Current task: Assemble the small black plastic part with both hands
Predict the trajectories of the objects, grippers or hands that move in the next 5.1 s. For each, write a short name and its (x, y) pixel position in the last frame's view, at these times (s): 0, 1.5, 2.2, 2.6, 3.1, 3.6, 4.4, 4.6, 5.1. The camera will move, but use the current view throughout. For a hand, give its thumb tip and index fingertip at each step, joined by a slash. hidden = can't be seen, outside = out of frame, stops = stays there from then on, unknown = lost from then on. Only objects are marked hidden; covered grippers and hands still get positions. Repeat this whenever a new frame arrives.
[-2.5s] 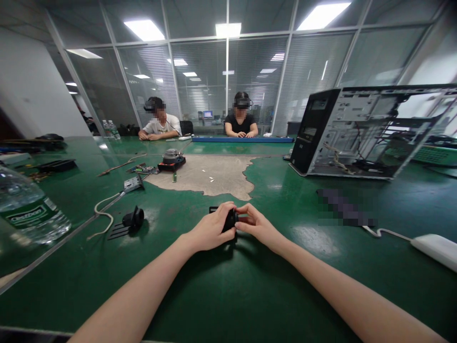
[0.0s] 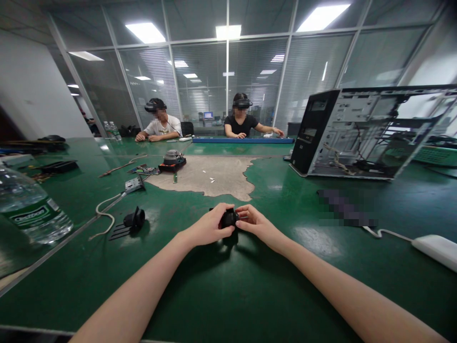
right hand: (237, 223)/(238, 213) (238, 232)/(240, 216) (237, 224)/(238, 216) (238, 232)/(239, 216) (237, 232)/(239, 215) (236, 232)/(239, 215) (237, 224)/(239, 216) stops

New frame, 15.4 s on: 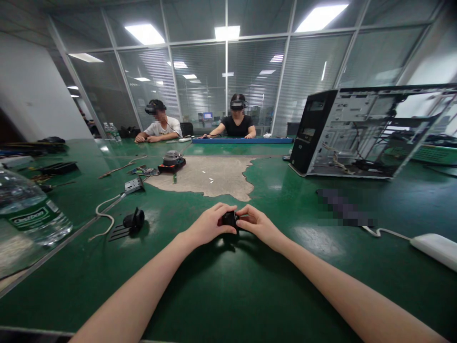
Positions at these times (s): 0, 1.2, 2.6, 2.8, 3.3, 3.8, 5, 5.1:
left hand: (236, 232)/(238, 209) (235, 228)/(237, 206) (241, 245)/(237, 204) (239, 237)/(237, 203) (237, 234)/(237, 203) stops
right hand: (237, 222)/(239, 217) (238, 232)/(240, 219) (238, 228)/(239, 220) stops

